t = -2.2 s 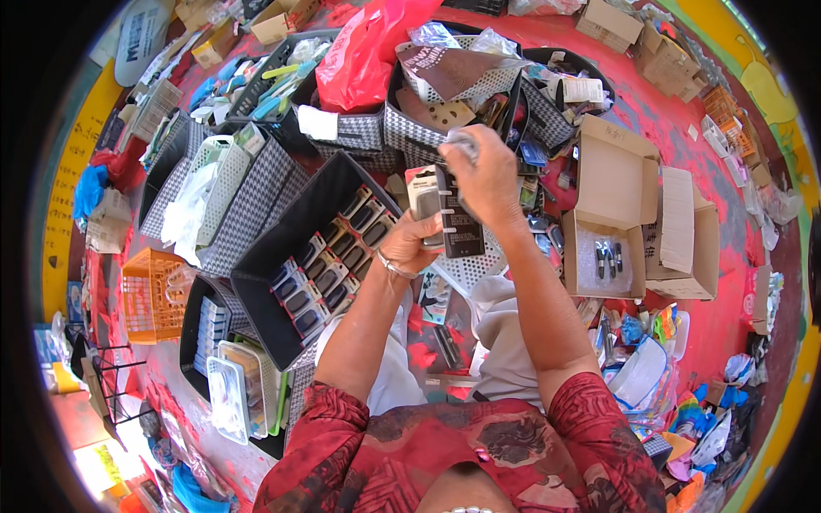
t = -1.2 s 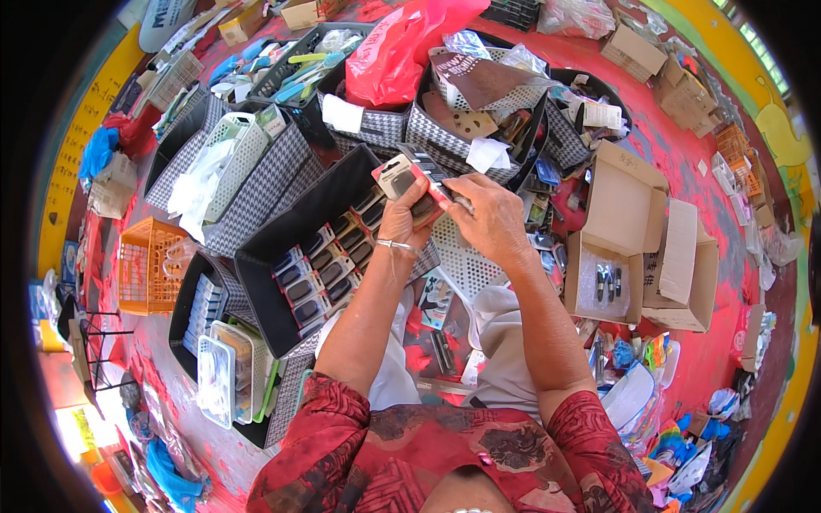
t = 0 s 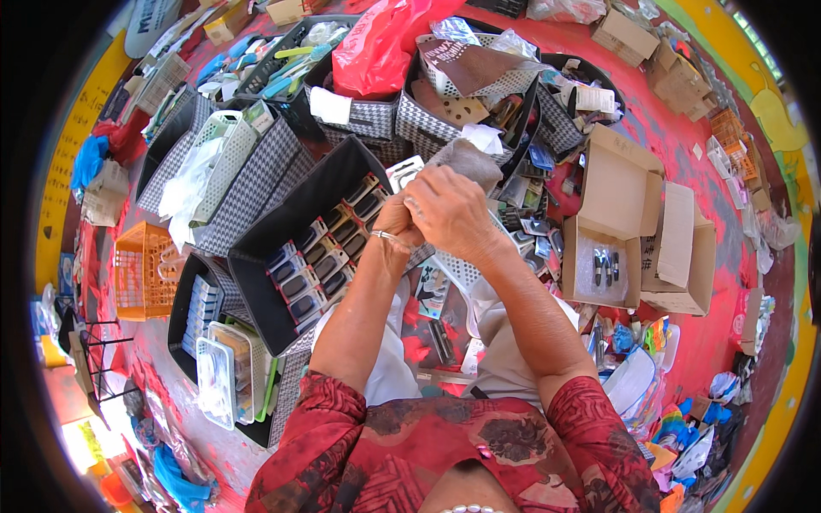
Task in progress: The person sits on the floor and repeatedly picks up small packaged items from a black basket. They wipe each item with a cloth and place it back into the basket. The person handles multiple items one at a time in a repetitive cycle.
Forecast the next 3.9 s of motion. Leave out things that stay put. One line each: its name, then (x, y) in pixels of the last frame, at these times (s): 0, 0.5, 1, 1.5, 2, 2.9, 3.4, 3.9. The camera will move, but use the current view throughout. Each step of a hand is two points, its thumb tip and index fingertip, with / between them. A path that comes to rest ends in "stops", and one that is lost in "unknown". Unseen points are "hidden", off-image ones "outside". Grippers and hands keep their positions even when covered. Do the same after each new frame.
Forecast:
gray wiping cloth: (462, 164) (508, 165) (523, 180) (484, 215) (479, 216) (510, 170) (518, 181) (501, 212)
pink item in blister pack: hidden (453, 179) (459, 188) (455, 177) (435, 166) (446, 195) (455, 208) (471, 183)
dark gray item in blister pack: (405, 176) (412, 167) (412, 167) (405, 166) (416, 193) (415, 178) (433, 178) (407, 190)
left hand: (417, 174)/(427, 172) (443, 181)/(438, 169) (447, 186)/(438, 167) (407, 166)/(429, 161) (414, 167)/(424, 164) (459, 199)/(455, 183) (470, 217)/(466, 197) (423, 176)/(428, 179)
right hand: (417, 200)/(420, 190) (510, 138)/(515, 135) (522, 141)/(529, 146) (495, 155)/(484, 162) (478, 168)/(470, 173) (493, 146)/(500, 148) (497, 148)/(509, 157) (498, 159)/(497, 164)

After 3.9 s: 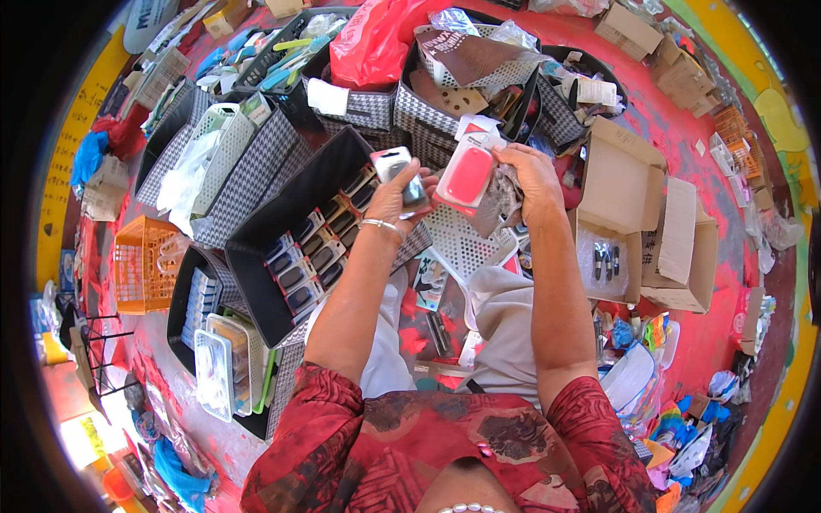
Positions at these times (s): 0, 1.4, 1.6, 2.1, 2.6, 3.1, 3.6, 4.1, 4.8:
gray wiping cloth: (498, 203) (492, 203) (490, 213) (480, 215) (454, 196) (486, 145) (430, 181) (469, 179) (500, 151)
pink item in blister pack: (467, 173) (330, 452) (340, 438) (330, 425) hidden hidden hidden hidden hidden
dark gray item in blister pack: (403, 181) (324, 463) (328, 443) (295, 419) (350, 199) (467, 196) (430, 200) (405, 178) (434, 186)
left hand: (418, 166)/(425, 170) (326, 457)/(328, 454) (338, 441)/(338, 440) (294, 412)/(302, 406) (305, 188)/(363, 174) (436, 168)/(477, 174) (406, 162)/(447, 161) (377, 159)/(416, 153) (422, 164)/(443, 168)
right hand: (495, 149)/(494, 154) (487, 158)/(485, 162) (480, 170)/(480, 173) (477, 166)/(475, 174) (499, 146)/(470, 152) (485, 143)/(494, 130) (427, 189)/(427, 168) (490, 159)/(487, 158) (501, 132)/(519, 124)

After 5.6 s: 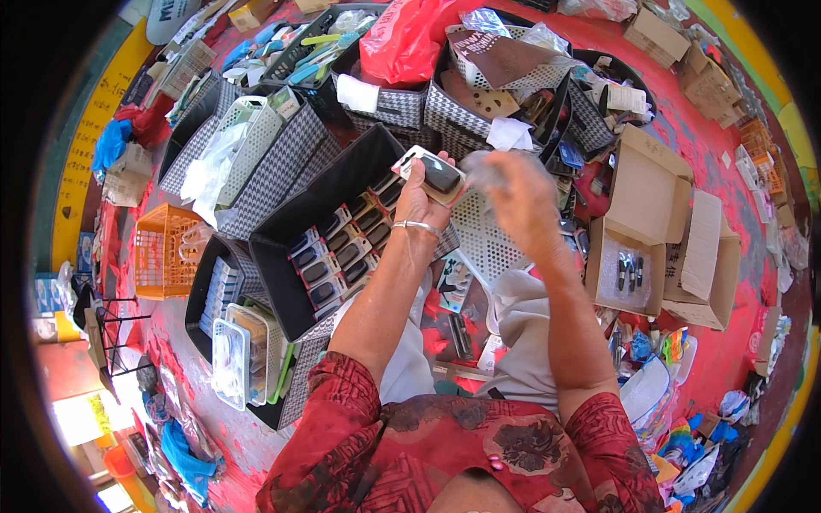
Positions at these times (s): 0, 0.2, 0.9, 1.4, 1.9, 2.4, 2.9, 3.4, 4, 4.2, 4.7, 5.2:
gray wiping cloth: (482, 173) (456, 180) (543, 158) (537, 163) (464, 180) (528, 230) (506, 203) (536, 202) (532, 208) (532, 207) (532, 198) (675, 298)
dark gray item in blister pack: (434, 176) (430, 171) (453, 176) (473, 190) (436, 172) (501, 229) (470, 172) (360, 223) (398, 258) (405, 265) (394, 265) hidden
left hand: (413, 158)/(434, 151) (414, 155)/(439, 149) (444, 159)/(460, 151) (485, 197)/(485, 172) (415, 157)/(447, 149) (511, 190)/(521, 207) (471, 194)/(451, 147) (364, 242)/(350, 215) (397, 273)/(385, 248) (406, 283)/(394, 257) (385, 280)/(379, 259) (349, 224)/(350, 219)
right hand: (494, 197)/(484, 168) (479, 204)/(466, 191) (539, 165)/(540, 148) (531, 157)/(536, 142) (480, 211)/(468, 199) (516, 186)/(516, 192) (515, 148)/(508, 154) (548, 152)/(543, 165) (546, 160)/(543, 167) (546, 160)/(542, 166) (545, 155)/(540, 165) (699, 282)/(688, 281)

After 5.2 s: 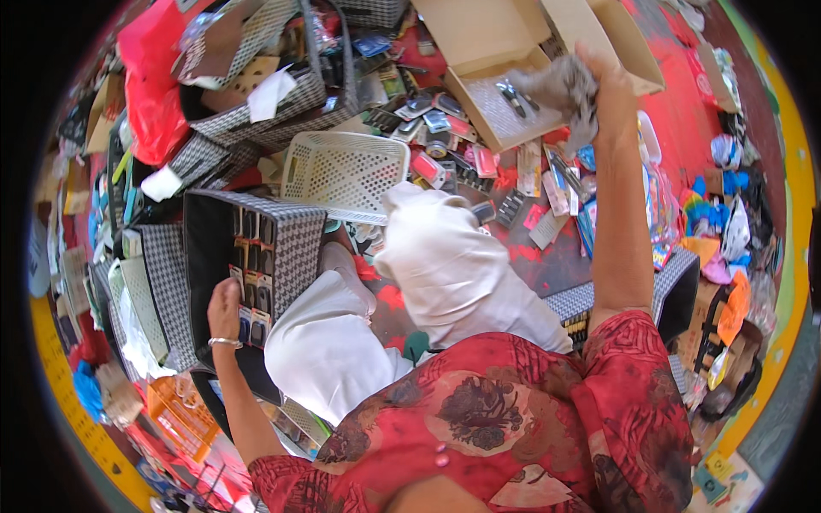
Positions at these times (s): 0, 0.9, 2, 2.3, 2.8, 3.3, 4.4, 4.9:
gray wiping cloth: (562, 90) (504, 223) (380, 123) (470, 147) (458, 176) (479, 196) (524, 195) (496, 187)
pink item on white blister card: hidden hidden (329, 190) (300, 197) (297, 207) (296, 202) (293, 218) (297, 216)
pink blister pack with gray back: (428, 168) (428, 168) (428, 168) (428, 168) (431, 172) (474, 159) (250, 214) (252, 216)
pink-edged blister pack with dark back: (485, 160) (485, 160) (485, 160) (485, 160) (485, 160) hidden hidden (468, 161)
left hand: (232, 285)/(233, 279) (287, 211)/(276, 198) (308, 175)/(333, 175) (298, 189)/(299, 178) (296, 197)/(299, 189) (295, 195)/(293, 185) (250, 201)/(256, 184) (254, 202)/(261, 181)
right hand: (578, 52)/(564, 61) (516, 207)/(522, 215) (359, 171)/(359, 166) (448, 162)/(461, 163) (449, 192)/(471, 182) (471, 179)/(481, 168) (481, 177)/(481, 177) (483, 167)/(483, 169)

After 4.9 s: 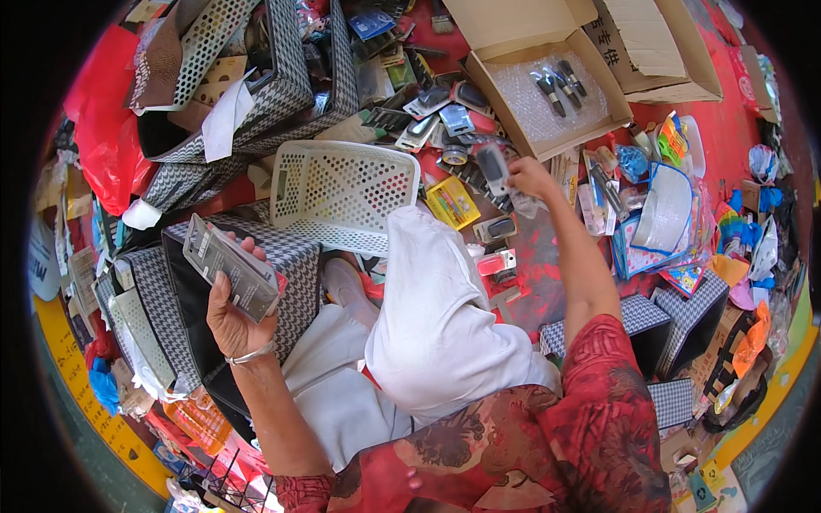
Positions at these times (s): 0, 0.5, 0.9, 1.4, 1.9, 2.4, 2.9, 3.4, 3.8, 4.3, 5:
gray wiping cloth: (525, 201) (350, 242) (379, 220) (529, 222) (546, 216) (512, 163) (537, 222) (520, 239) (581, 280) (675, 245) (362, 245)
pink item on white blister card: (277, 281) (255, 237) (258, 238) (224, 261) (223, 259) (240, 255) (237, 266) (222, 270) (206, 271) (184, 273) (183, 250)
pink blister pack with gray back: (231, 268) (254, 263) (245, 266) (200, 283) (213, 282) (231, 273) (222, 286) (209, 292) (215, 248) (223, 226) (244, 218)
pink-edged blister pack with dark back: (493, 167) (260, 197) (257, 201) (226, 228) (222, 232) (235, 230) (237, 239) (221, 243) hidden hidden hidden
black item in blister pack: (495, 230) (495, 230) (495, 230) (484, 232) (495, 211) (487, 128) (486, 130) (486, 130) (486, 130) hidden hidden
dark brown item in blister pack: hidden hidden hidden hidden hidden (495, 205) (495, 205) (508, 216) (575, 304) (693, 283) (155, 410)
left hand: (221, 278)/(230, 236) (258, 283)/(242, 218) (247, 283)/(238, 216) (201, 291)/(203, 235) (203, 295)/(206, 238) (215, 294)/(220, 237) (213, 304)/(216, 245) (199, 308)/(201, 247) (196, 289)/(191, 236) (200, 270)/(198, 232) (193, 265)/(213, 211)
right hand: (510, 177)/(510, 177) (301, 231)/(305, 218) (321, 211)/(326, 205) (494, 230)/(496, 231) (508, 221)/(514, 217) (497, 142)/(510, 136) (501, 213)/(504, 194) (513, 223)/(518, 213) (576, 267)/(585, 255) (678, 210)/(694, 187) (301, 201)/(273, 174)

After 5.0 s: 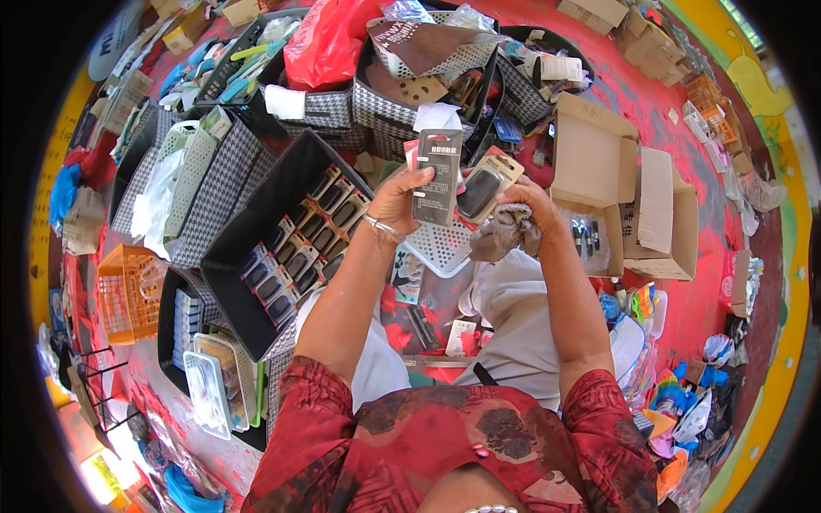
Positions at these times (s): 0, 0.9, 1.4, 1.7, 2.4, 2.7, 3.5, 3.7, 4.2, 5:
gray wiping cloth: (505, 232) (505, 222) (496, 224) (511, 214) (516, 206) (492, 218) (416, 191) (438, 172) (427, 205) (484, 151)
pink item on white blister card: (414, 155) (441, 192) (437, 194) (435, 195) hidden hidden hidden hidden hidden hidden
pink blister pack with gray back: (436, 177) (466, 201) (444, 202) (433, 216) (454, 247) stops
dark brown item in blister pack: (485, 186) (501, 180) (483, 198) (496, 176) (492, 175) (452, 182) (408, 182) (436, 211) (414, 180) (442, 188)
left hand: (427, 168)/(448, 159) (461, 197)/(464, 197) (448, 195)/(435, 184) (437, 184)/(442, 188) (435, 170)/(440, 166) (449, 168)/(461, 162) (423, 163)/(448, 161) (434, 172)/(462, 170) (400, 165)/(432, 161) (431, 169)/(454, 168)
right hand: (503, 195)/(483, 174) (499, 200)/(502, 206) (489, 202)/(492, 206) (502, 183)/(506, 188) (503, 171)/(500, 180) (473, 180)/(468, 187) (420, 195)/(423, 177) (443, 166)/(447, 154) (430, 210)/(432, 200) (476, 146)/(481, 142)

